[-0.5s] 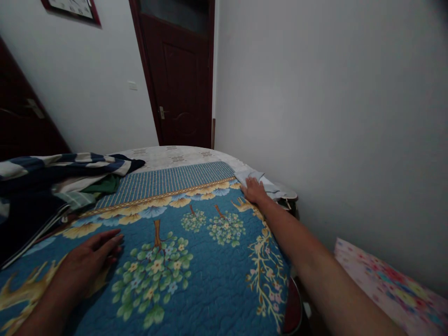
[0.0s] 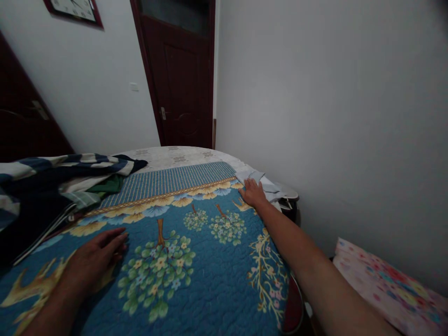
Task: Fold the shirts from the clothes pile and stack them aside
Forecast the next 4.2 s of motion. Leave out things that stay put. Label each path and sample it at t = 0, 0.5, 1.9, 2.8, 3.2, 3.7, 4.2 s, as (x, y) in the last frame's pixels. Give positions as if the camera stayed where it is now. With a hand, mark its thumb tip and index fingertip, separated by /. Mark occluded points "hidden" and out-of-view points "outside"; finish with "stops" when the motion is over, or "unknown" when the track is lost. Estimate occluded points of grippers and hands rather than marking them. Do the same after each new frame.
blue and white striped polo shirt: (38, 172) (38, 172) (38, 172) outside outside outside outside
right hand: (239, 189)/(245, 181) (224, 202)/(231, 191) (209, 215)/(215, 204) stops

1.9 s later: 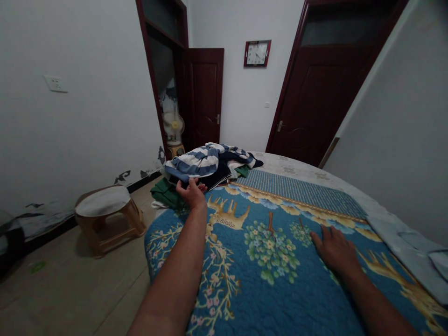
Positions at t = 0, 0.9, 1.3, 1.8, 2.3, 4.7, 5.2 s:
blue and white striped polo shirt: (199, 161) (196, 162) (195, 161) (197, 161) (215, 160) (290, 207) (286, 209)
left hand: (191, 178)/(182, 180) (195, 179)/(188, 179) (191, 177)/(178, 177) (189, 176)/(184, 176) (234, 182)/(232, 176) (264, 214)/(262, 201) (274, 202)/(273, 197)
right hand: (313, 234)/(322, 227) (313, 234)/(320, 228) (313, 234)/(320, 227) (313, 233)/(321, 227) (313, 233)/(319, 227) (322, 214)/(316, 214) (324, 217)/(316, 214)

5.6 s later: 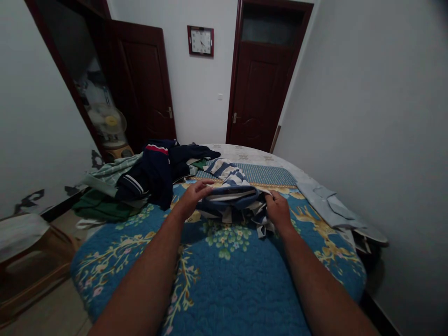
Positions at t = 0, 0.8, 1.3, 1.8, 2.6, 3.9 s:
blue and white striped polo shirt: (232, 194) (220, 190) (221, 191) (223, 191) (213, 199) (241, 209)
left hand: (213, 191)/(216, 184) (172, 179)/(169, 181) (207, 194)/(198, 205) (219, 197)/(217, 191) (198, 187)/(198, 171) unknown
right hand: (264, 193)/(260, 195) (233, 218)/(230, 217) (231, 223)/(230, 220) (218, 227)/(213, 226) (233, 189)/(235, 189) (271, 197)/(271, 192)

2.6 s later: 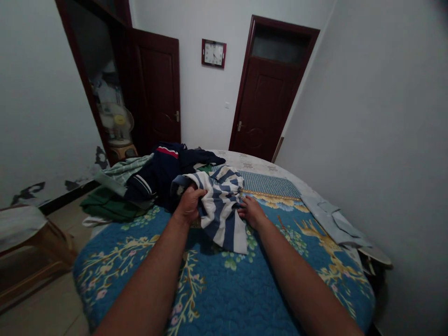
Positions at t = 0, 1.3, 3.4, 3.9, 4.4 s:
blue and white striped polo shirt: (221, 205) (246, 217) (222, 205) (226, 206) (230, 200)
right hand: (240, 196)/(241, 197) (276, 207)/(277, 203) (268, 207)/(267, 194) (279, 210)/(275, 207) (295, 200)/(291, 193)

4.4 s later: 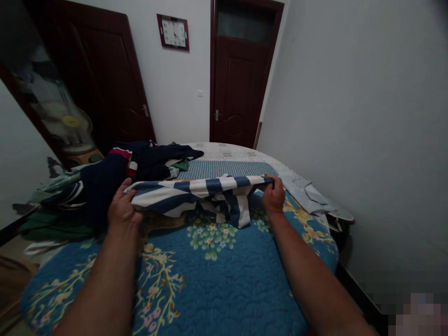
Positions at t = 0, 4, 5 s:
blue and white striped polo shirt: (206, 194) (215, 189) (220, 198)
right hand: (269, 183)/(265, 177) (286, 204)/(283, 203) (300, 209)/(295, 211)

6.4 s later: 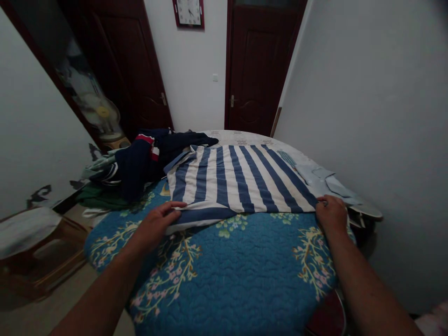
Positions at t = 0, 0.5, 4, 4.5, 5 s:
blue and white striped polo shirt: (230, 182) (230, 184) (217, 180) (216, 179) (223, 184)
left hand: (184, 212)/(186, 206) (179, 219)/(182, 212) unknown
right hand: (321, 203)/(317, 200) (319, 204)/(317, 200) (292, 176)/(291, 173) (294, 177)/(293, 174) (300, 181)/(304, 184)

